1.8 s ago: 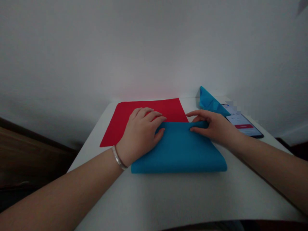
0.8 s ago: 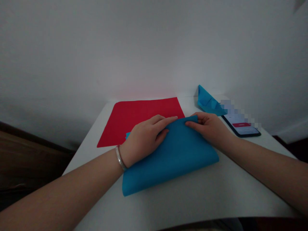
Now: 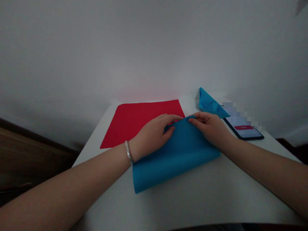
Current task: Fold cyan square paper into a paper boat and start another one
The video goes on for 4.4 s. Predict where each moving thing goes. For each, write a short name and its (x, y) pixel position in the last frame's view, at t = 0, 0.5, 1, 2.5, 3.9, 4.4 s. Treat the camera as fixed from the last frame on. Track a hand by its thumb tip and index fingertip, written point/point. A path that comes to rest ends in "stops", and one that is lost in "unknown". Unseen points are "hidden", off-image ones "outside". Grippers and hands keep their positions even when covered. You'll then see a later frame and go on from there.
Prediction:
cyan paper sheet: (174, 151) (174, 146) (174, 147) (179, 143) (179, 140) (179, 140)
left hand: (173, 128)/(182, 119) (172, 128)/(184, 115) (172, 126)/(184, 116) (159, 130)/(166, 121) (153, 126)/(152, 118) (153, 119)/(151, 120)
right hand: (188, 120)/(187, 123) (191, 119)/(185, 117) (191, 118)/(186, 117) (198, 116)/(197, 120) (201, 117)/(197, 117) (201, 116)/(198, 116)

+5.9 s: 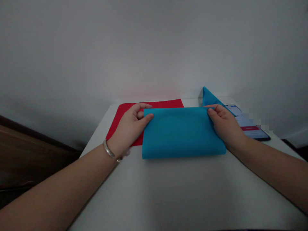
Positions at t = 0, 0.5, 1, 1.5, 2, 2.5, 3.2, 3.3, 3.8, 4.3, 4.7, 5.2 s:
cyan paper sheet: (180, 132) (181, 132) (181, 134) (179, 137) (178, 136) (178, 136) (179, 135) (179, 135) (178, 135) (177, 135) (176, 132) (174, 130)
left hand: (155, 115)/(153, 109) (154, 114)/(154, 111) (153, 119)/(155, 113) (153, 123)/(157, 119) (153, 125)/(158, 121) (163, 133)/(158, 121) (164, 131)/(171, 128) (165, 133)/(171, 128) (171, 148)/(176, 129) (172, 155)/(175, 127) stops
right hand: (207, 109)/(205, 110) (207, 110)/(203, 110) (201, 114)/(199, 114) (198, 117)/(196, 117) (197, 118)/(195, 119) (197, 118)/(194, 115) (197, 116)/(194, 115) (197, 117)/(194, 115) (197, 116)/(194, 113) (192, 129)/(181, 133) (184, 146)/(170, 153) (180, 155)/(170, 152)

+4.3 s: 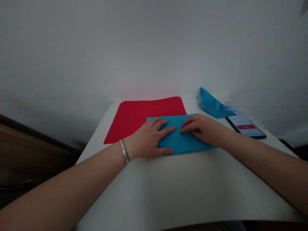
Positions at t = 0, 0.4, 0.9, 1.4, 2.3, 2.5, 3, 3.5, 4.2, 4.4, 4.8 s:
cyan paper sheet: (177, 133) (176, 131) (175, 129) (175, 125) (174, 125) (174, 125) (175, 127) (176, 127) (174, 123) stops
left hand: (173, 152)/(175, 127) (173, 153)/(174, 127) (172, 151)/(174, 126) (170, 143)/(175, 128) (170, 143)/(174, 128) (168, 144)/(174, 127) (155, 147)/(163, 124) (152, 142)/(159, 122) (169, 138)/(174, 126) (168, 140)/(175, 126) (171, 143)/(174, 127)
right hand: (191, 128)/(180, 132) (183, 144)/(171, 150) (180, 152)/(171, 150) (180, 145)/(171, 142) (181, 147)/(171, 144) (181, 148)/(170, 145) (183, 150)/(171, 147) (182, 150)/(172, 147) (180, 145)/(168, 143) (180, 145)/(168, 143) (184, 147)/(173, 144)

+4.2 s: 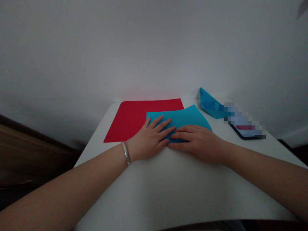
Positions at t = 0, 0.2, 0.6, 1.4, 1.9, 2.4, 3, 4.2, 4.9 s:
cyan paper sheet: (175, 125) (175, 126) (175, 127) (173, 128) (173, 128) (173, 129) (175, 130) (177, 128) (178, 132)
right hand: (181, 147)/(169, 146) (181, 147)/(169, 146) (184, 149)/(174, 147) (198, 147)/(189, 148) unknown

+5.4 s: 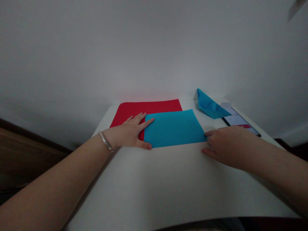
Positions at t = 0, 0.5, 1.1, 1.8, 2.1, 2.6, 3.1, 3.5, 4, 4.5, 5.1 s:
cyan paper sheet: (172, 128) (166, 126) (165, 122) (168, 120) (169, 119) (176, 118) (181, 128) (182, 130) (182, 132) (180, 131) (178, 131)
left hand: (151, 149)/(152, 119) (161, 149)/(163, 120) (157, 136)/(162, 133) (157, 126)/(159, 123) (151, 123)/(156, 118) (161, 145)/(166, 121) unknown
right hand: (204, 147)/(212, 147) (182, 141)/(179, 123) (191, 134)/(182, 126) (183, 142)/(178, 137) (189, 136)/(182, 131) (187, 135)/(184, 134) (188, 120)/(190, 121) (187, 119)/(189, 118) (186, 120)/(185, 118) (187, 119)/(186, 110) (187, 119)/(185, 113)

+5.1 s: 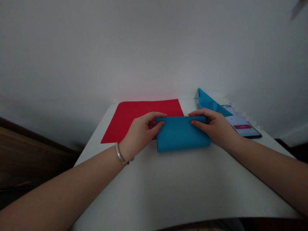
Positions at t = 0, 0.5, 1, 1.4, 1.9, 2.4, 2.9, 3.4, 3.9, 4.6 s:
cyan paper sheet: (182, 133) (183, 134) (180, 133) (177, 132) (180, 131) (179, 131) (178, 131) (179, 131) (178, 133) (177, 130)
left hand: (164, 123)/(166, 117) (165, 122)/(166, 116) (161, 120)/(164, 115) (158, 118)/(163, 114) (159, 122)/(163, 117) (158, 123)/(161, 120) (159, 125)/(161, 123) (158, 126)/(164, 125) (164, 132)/(165, 126) (168, 141)/(165, 124)
right hand: (191, 122)/(189, 116) (191, 122)/(188, 115) (192, 121)/(187, 117) (192, 122)/(188, 117) (194, 118)/(191, 116) (193, 119)/(187, 119) (192, 120)/(186, 121) (192, 121)/(186, 121) (197, 120)/(186, 122) (181, 130)/(185, 122)

